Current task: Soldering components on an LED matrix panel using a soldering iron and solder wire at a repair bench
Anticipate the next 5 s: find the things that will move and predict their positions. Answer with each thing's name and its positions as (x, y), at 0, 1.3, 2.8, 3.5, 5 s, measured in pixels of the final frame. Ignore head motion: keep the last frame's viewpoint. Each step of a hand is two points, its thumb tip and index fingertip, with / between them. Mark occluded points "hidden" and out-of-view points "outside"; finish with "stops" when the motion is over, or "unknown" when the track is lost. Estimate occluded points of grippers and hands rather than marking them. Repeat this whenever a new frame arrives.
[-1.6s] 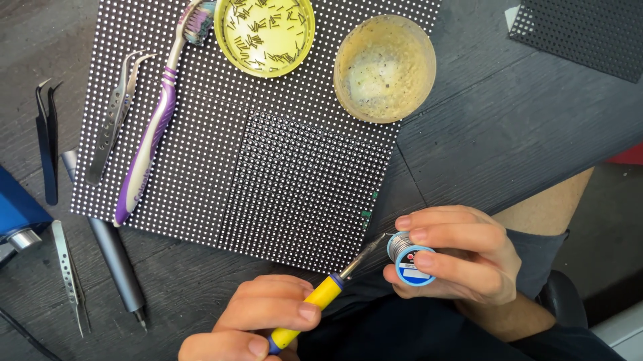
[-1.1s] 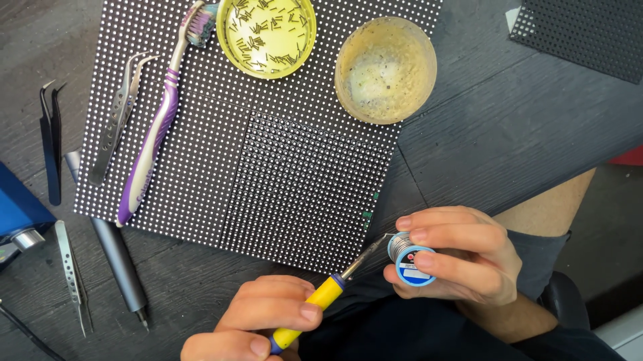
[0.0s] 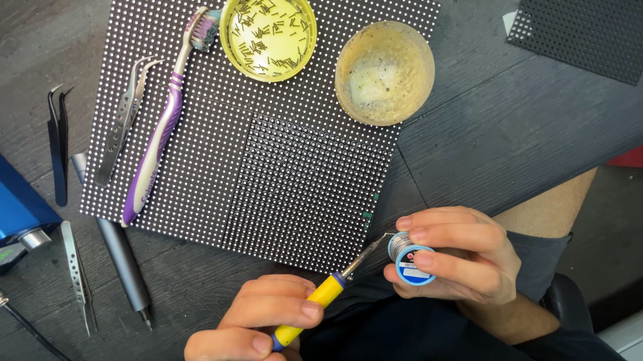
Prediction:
yellow and blue soldering iron: (306, 313) (307, 314) outside (286, 355) (318, 349)
blue spool of solder wire: (411, 259) (413, 259) (434, 166) stops
left hand: (269, 357)/(255, 348) (270, 357)/(257, 348) outside outside (311, 339)/(324, 344)
right hand: (388, 270)/(426, 257) (388, 270)/(425, 257) (328, 346)/(328, 320) (315, 294)/(322, 286) (313, 285)/(320, 282)

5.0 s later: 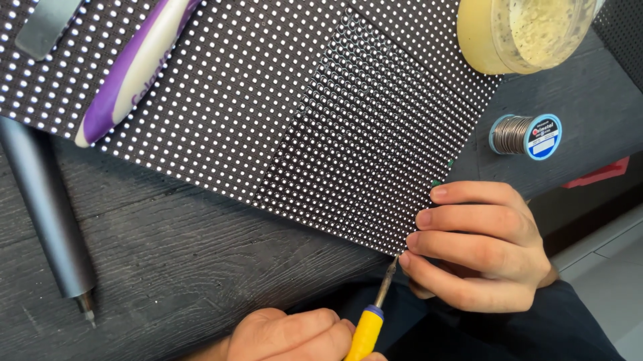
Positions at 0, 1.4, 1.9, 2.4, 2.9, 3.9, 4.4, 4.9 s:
left hand: (348, 330)/(372, 338) (377, 341)/(373, 339) (373, 340)/(380, 345) (372, 342)/(382, 346) (369, 332)/(376, 344) (358, 315)/(374, 345) stops

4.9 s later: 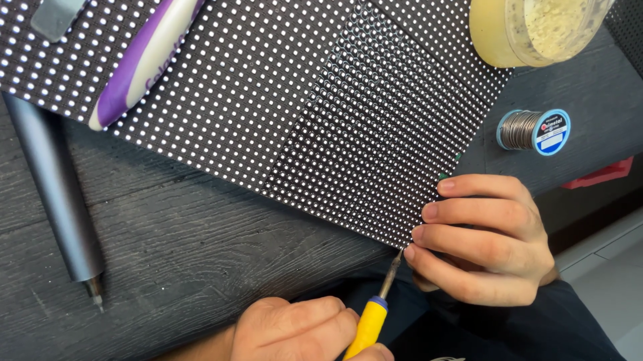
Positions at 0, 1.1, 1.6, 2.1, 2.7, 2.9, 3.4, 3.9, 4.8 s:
left hand: (366, 309)/(379, 340) (369, 312)/(381, 341) (369, 312)/(381, 339) (370, 315)/(381, 341) (370, 313)/(383, 338) (369, 313)/(385, 340) (364, 312)/(382, 340) (367, 328)/(366, 338) (369, 321)/(375, 333)

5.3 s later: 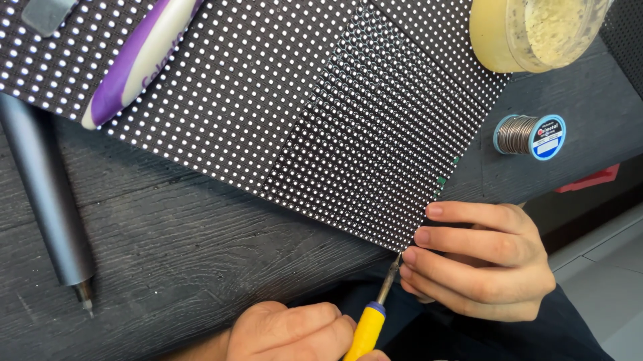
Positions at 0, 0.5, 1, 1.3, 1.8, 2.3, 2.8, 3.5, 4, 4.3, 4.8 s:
left hand: (376, 336)/(372, 337) (386, 342)/(359, 328) (377, 329)/(378, 341) (371, 321)/(372, 344) (364, 316)/(382, 341) (363, 317)/(377, 341) (363, 316)/(379, 340) (362, 316)/(376, 342) (363, 316)/(380, 341) (362, 315)/(379, 341) (361, 315)/(375, 345)

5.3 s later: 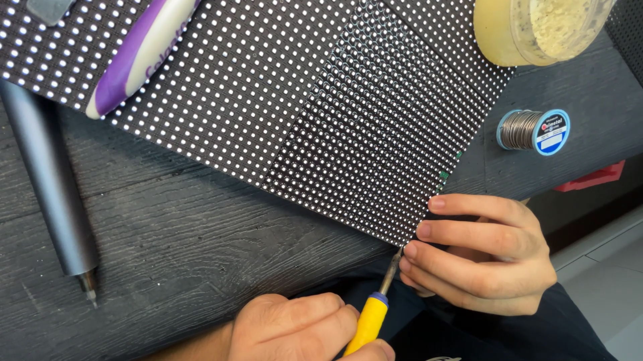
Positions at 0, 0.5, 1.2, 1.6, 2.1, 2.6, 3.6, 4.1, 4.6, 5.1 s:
left hand: (364, 310)/(382, 336) (358, 306)/(377, 337) (358, 307)/(380, 337) (362, 310)/(381, 336) (363, 313)/(382, 336) (360, 308)/(377, 339) (361, 317)/(372, 343) (358, 315)/(368, 347) (366, 322)/(377, 348) (366, 331)/(380, 348)

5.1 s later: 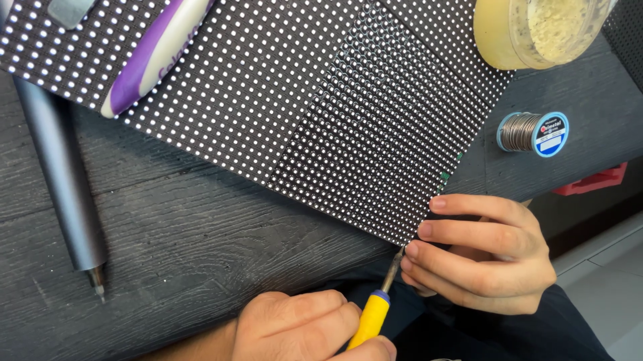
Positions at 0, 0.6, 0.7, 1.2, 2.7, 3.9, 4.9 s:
yellow and blue soldering iron: (368, 328) (366, 329) (366, 329) (361, 332) outside (317, 308) (322, 310)
blue spool of solder wire: (532, 133) (532, 133) (532, 133) (532, 133) (635, 256) (493, 251) (497, 250)
right hand: (404, 267)/(407, 259) (405, 268)/(408, 259) (405, 268)/(408, 259) (405, 268)/(409, 262) (609, 288)/outside (471, 272)/(541, 243) (473, 271)/(548, 247)

